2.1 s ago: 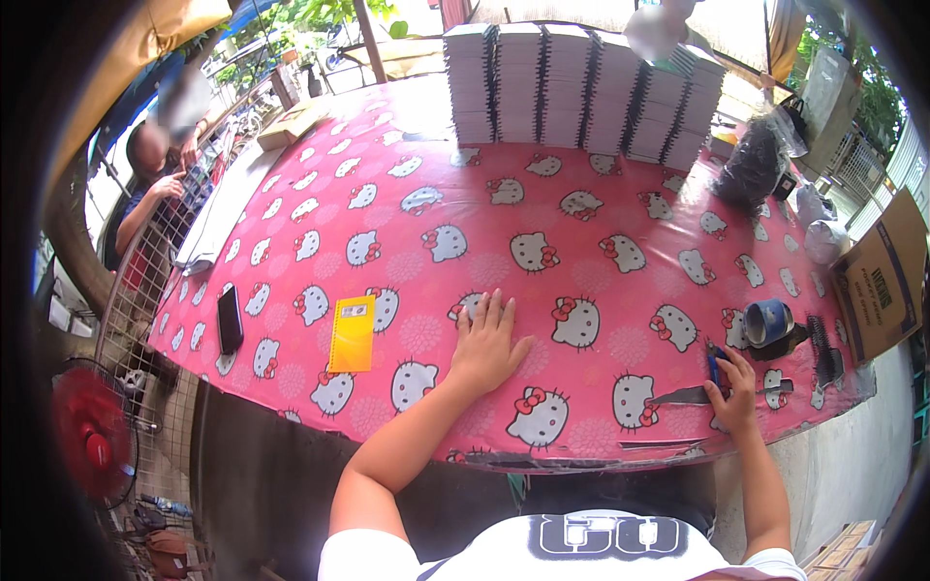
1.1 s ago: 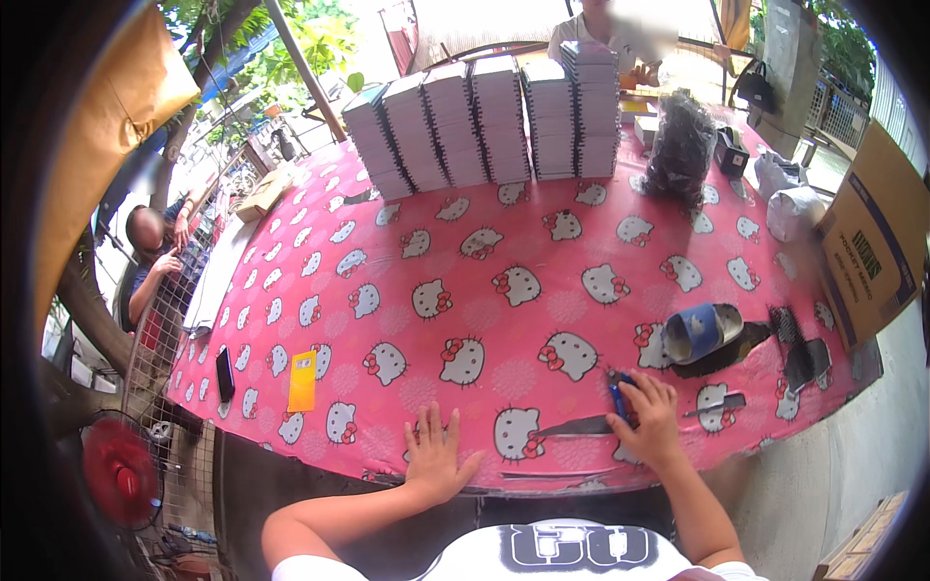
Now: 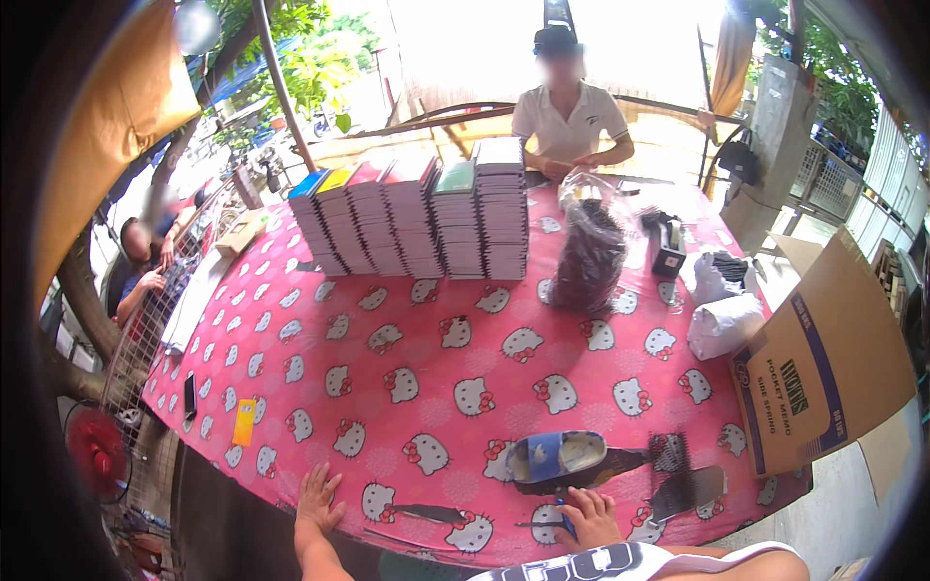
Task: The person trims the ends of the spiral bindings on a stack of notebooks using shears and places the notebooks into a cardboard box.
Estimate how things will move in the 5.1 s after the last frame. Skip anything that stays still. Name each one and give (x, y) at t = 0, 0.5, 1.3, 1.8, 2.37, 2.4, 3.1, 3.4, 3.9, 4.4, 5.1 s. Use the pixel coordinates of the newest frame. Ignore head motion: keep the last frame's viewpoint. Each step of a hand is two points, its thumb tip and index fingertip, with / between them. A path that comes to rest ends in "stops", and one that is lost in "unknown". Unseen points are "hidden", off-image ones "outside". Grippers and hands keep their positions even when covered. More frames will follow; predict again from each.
large cardboard box: (821, 370) (821, 370) (821, 370) (821, 370) (809, 384) (809, 380) (839, 391) (823, 385) (818, 376) (806, 375) (811, 370)
left hand: (345, 510)/(339, 477) (341, 512)/(336, 479) (344, 507)/(336, 474) (335, 501)/(328, 472) (332, 493)/(313, 469) (327, 493)/(308, 472) (348, 388)/(353, 386) (755, 311)/(711, 259) (868, 297)/(853, 293) (760, 349)/(754, 350) (774, 320)/(765, 327)
right hand: (557, 534)/(562, 509) (553, 537)/(557, 510) (557, 534)/(562, 506) (653, 494)/(699, 459) (887, 399)/(866, 394) (867, 411)/(850, 410) (865, 462)/(882, 430) (848, 447)/(873, 418) (840, 444)/(860, 418) (834, 445)/(850, 425) (858, 336)/(848, 328)

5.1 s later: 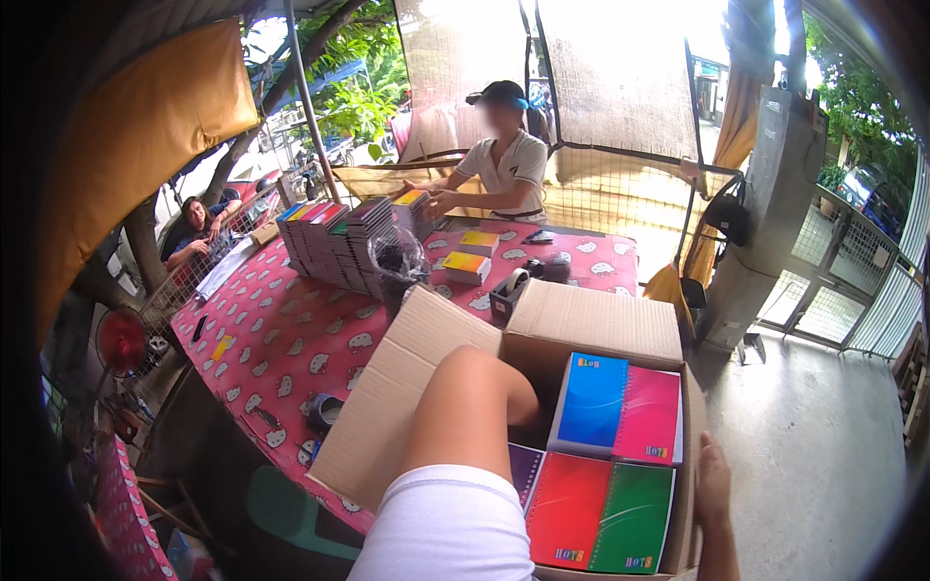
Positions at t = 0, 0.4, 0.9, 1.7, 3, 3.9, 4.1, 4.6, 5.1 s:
tall stack of blue-covered notebooks: (590, 404) (590, 404) (597, 405) (598, 402) (603, 396) (589, 396) (591, 395) (605, 380) (713, 413)
left hand: (580, 386)/(573, 392) (578, 374)/(571, 381) (583, 370)/(575, 378) (591, 368)/(582, 377) (600, 367)/(590, 380) (606, 366)/(594, 382) (607, 365)/(597, 382) (603, 371)/(594, 391) (563, 367)/(565, 395)
right hand: (712, 447)/(713, 431) (670, 400)/(681, 380) (625, 383)/(634, 379) (624, 392)/(631, 388) (598, 423)/(610, 403) (580, 441)/(583, 401) (580, 439)/(582, 398) (582, 419)/(599, 361) (684, 297)/(686, 216)

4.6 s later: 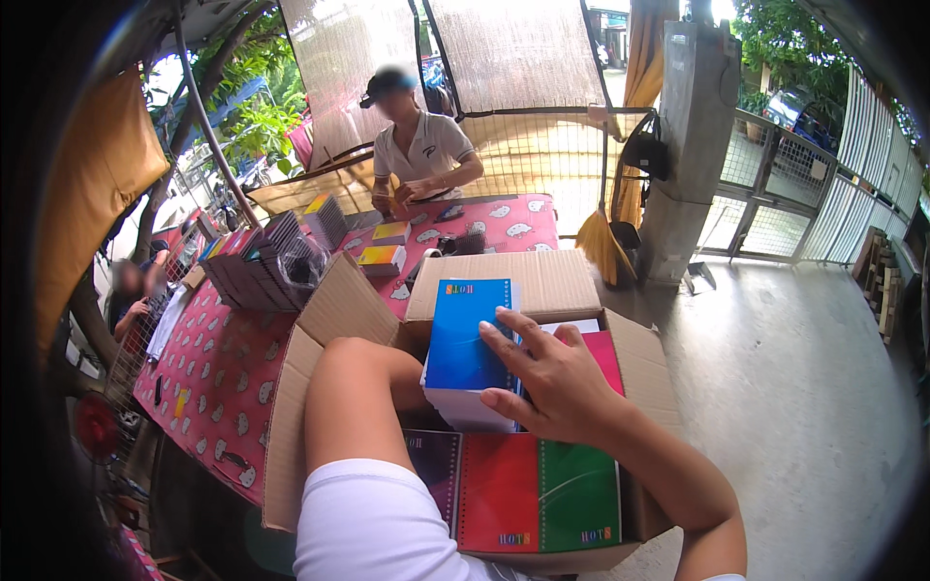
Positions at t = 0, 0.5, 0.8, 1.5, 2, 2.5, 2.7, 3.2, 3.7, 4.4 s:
tall stack of blue-covered notebooks: (472, 353) (461, 284) (129, 378) hidden (167, 538) (156, 442) (185, 405) (224, 363) (222, 365) (195, 384)
left hand: (527, 334)/(525, 356) (473, 340)/(486, 369) (420, 241)/(463, 278) (117, 472)/(149, 463) (176, 504)/(189, 495) (191, 431)/(200, 421) (222, 413)/(233, 399) (246, 387)/(255, 371) (244, 386)/(262, 385) (197, 390)/(201, 385)
right hand: (487, 395)/(495, 329) (484, 241)/(497, 144) unknown

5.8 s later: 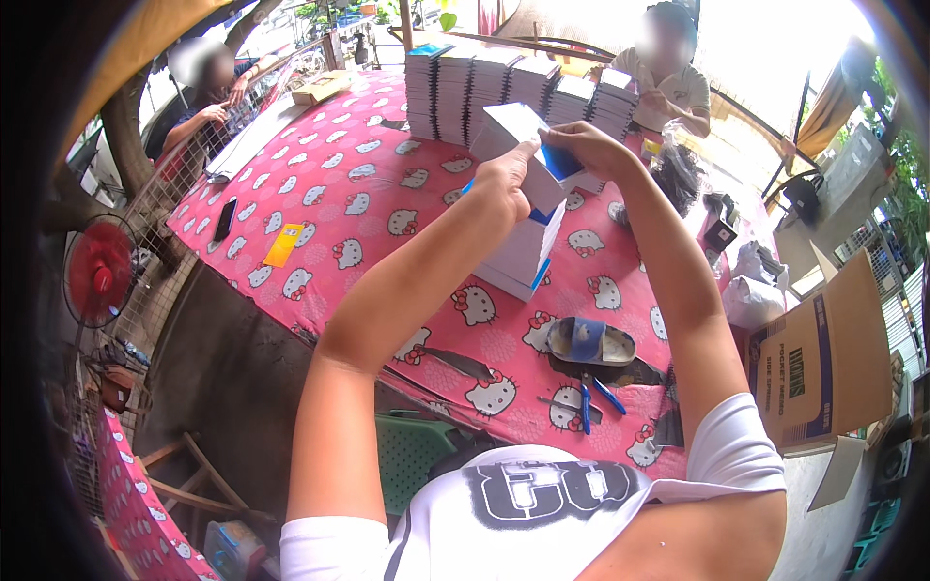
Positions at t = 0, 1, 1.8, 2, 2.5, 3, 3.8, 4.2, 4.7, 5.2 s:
small bundle of blue-covered notebooks: (529, 153) (520, 357) (510, 358) (509, 358) (495, 355) (503, 357) (488, 319) (489, 318) (481, 316) (491, 317)
left hand: (539, 134)/(529, 150) (502, 358)/(495, 342) (502, 362)/(487, 344) (499, 363)/(484, 346) (487, 359)/(476, 342) (498, 369)/(498, 326) (480, 352)/(451, 278) (482, 347)/(454, 281) (479, 349)/(461, 289) (481, 335)/(468, 283)
right hand: (542, 130)/(535, 146) (536, 360)/(527, 348) (530, 352)/(534, 343) (536, 354)/(538, 345) (561, 366)/(546, 362) (516, 369)/(508, 305) (488, 358)/(534, 293) (492, 349)/(536, 295) (474, 353)/(502, 286) (497, 343)/(517, 305)

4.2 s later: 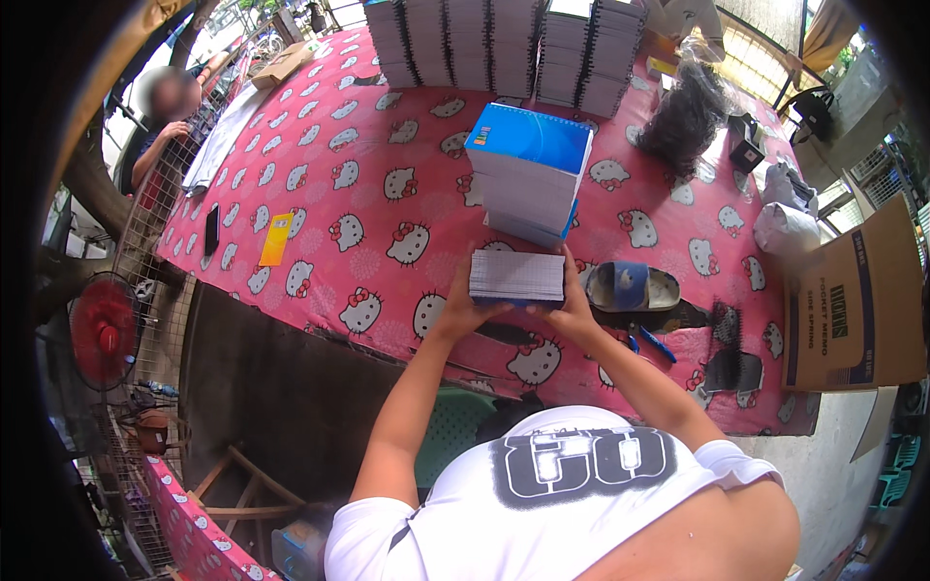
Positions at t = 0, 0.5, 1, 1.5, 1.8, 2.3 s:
small bundle of blue-covered notebooks: (517, 279) (507, 278) (518, 277) (498, 288) stops
left hand: (513, 309)/(468, 240) (510, 310)/(478, 247) (509, 295)/(485, 240) (480, 251)/(466, 251) (466, 102)/(481, 149) (512, 72)/(495, 119)
right hand: (526, 314)/(563, 243) (507, 320)/(526, 241) (529, 303)/(544, 256) (610, 157)/(611, 161) (583, 123)/(585, 164) (572, 143)/(578, 171)

